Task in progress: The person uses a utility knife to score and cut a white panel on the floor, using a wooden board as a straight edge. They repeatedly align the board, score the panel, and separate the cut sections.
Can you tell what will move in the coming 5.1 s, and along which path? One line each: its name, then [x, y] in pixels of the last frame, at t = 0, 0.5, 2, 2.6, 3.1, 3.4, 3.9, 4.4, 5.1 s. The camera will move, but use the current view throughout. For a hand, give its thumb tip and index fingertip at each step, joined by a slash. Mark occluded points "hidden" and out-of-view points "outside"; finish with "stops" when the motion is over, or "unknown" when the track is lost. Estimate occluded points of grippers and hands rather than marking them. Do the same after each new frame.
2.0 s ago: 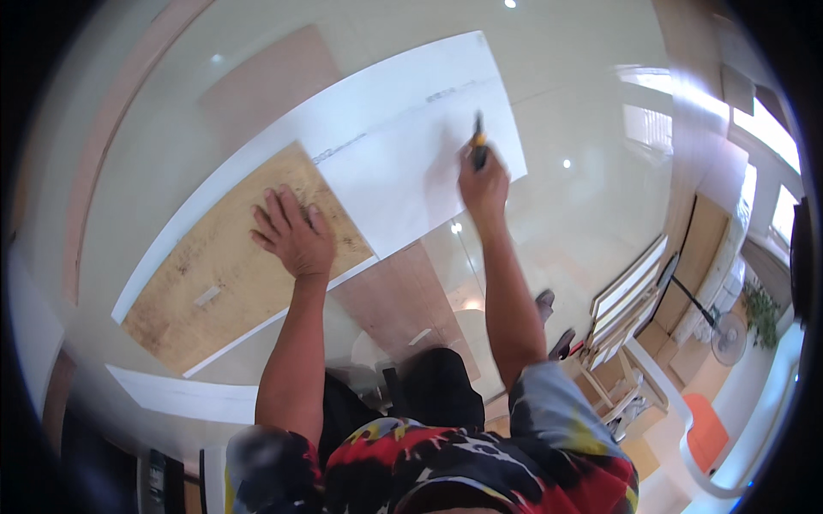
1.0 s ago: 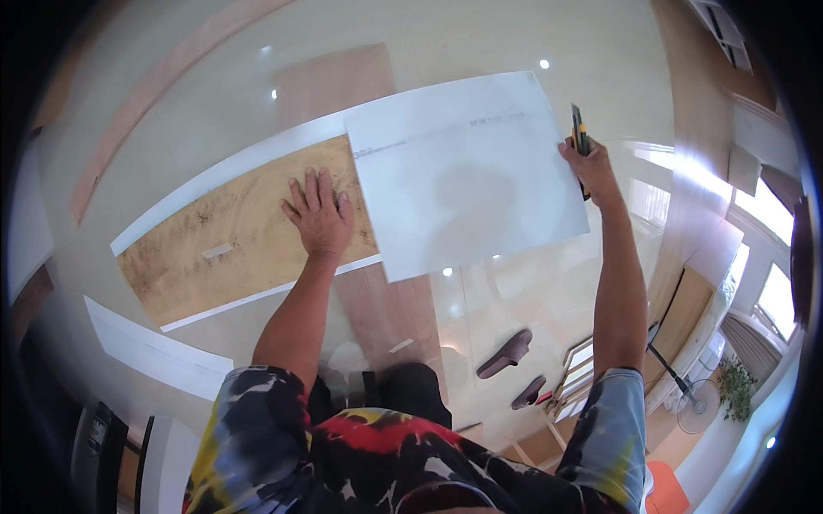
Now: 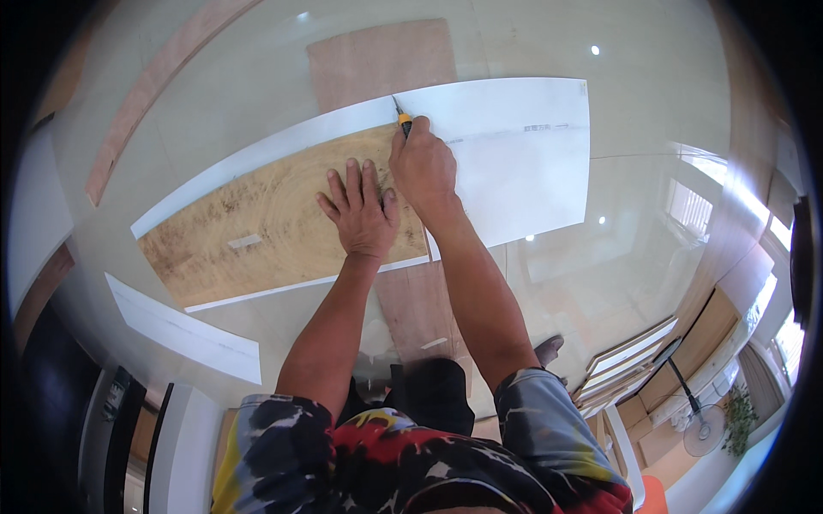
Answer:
yellow and black utility knife: [405, 122] [402, 123] [670, 236] [519, 416] [504, 489] [488, 482] [469, 497] [422, 419] [480, 381]
short white panel piece: [504, 162] [504, 162] [530, 185] [532, 341] [531, 441] [495, 444] [491, 482] [470, 433] [470, 433]
right hand: [401, 136]/[416, 140] [399, 135]/[414, 139] [643, 229]/[650, 238] [531, 394]/[532, 388] [507, 466]/[511, 466] [488, 464]/[491, 463] [469, 486]/[474, 487] [418, 406]/[420, 406] [482, 374]/[489, 371]

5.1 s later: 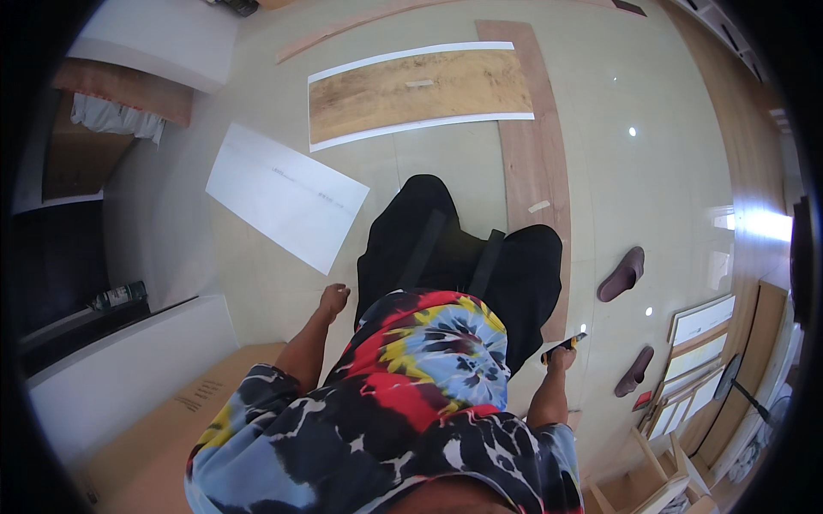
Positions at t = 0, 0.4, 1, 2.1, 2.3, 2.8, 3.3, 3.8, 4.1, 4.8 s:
yellow and black utility knife: [563, 347] [588, 313] stops
long white panel: [411, 53] [411, 53] [411, 53] [434, 46] [433, 41] [433, 56] [346, 155] [336, 159] [315, 145] [317, 166]
stained tan wooden board: [419, 93] [419, 93] [419, 93] [432, 95] [426, 94] [409, 77] [501, 51] [474, 85] [400, 90] [365, 136]
left hand: [350, 289]/[347, 286] [379, 210]/[377, 205] [418, 178]/[414, 176] [438, 132]/[449, 142] [421, 126]/[429, 127] [402, 125]/[418, 123] [287, 172]/[285, 177] [299, 217]/[298, 217] [332, 237]/[330, 238] [365, 254]/[367, 254]
right hand: [562, 348]/[569, 350] [544, 338]/[547, 337] [548, 180]/[551, 182] [522, 115]/[540, 121] [512, 126]/[522, 134] [488, 121]/[477, 120] [560, 156]/[563, 141] [538, 175]/[538, 163] [441, 156]/[438, 146] [401, 173]/[399, 178]

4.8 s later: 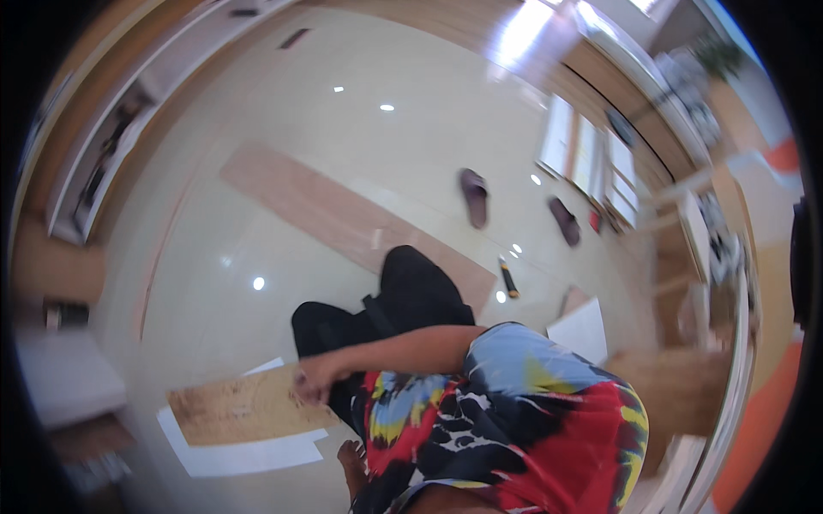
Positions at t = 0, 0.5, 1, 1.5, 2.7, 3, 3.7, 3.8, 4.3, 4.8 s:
long reddish plywood plank: [354, 225] [354, 225] [354, 225] [343, 223] [362, 217] [404, 180] [513, 187] [506, 196] [512, 184] [512, 184]
left hand: [345, 440]/[346, 437] [270, 389]/[272, 388] [307, 375]/[306, 372] [292, 385]/[290, 381] [638, 437]/[621, 439] [658, 471]/[658, 454] [328, 342]/[327, 337] [307, 352]/[305, 346] [332, 344]/[328, 340] [337, 319]/[328, 311]
right hand: [296, 397]/[298, 398] [479, 307]/[478, 314] [452, 315]/[468, 320] [455, 294]/[450, 304] [473, 284]/[466, 283] [507, 242]/[496, 244] [549, 281]/[543, 279] [537, 288]/[529, 290] [550, 263]/[545, 261] [421, 276]/[432, 258]

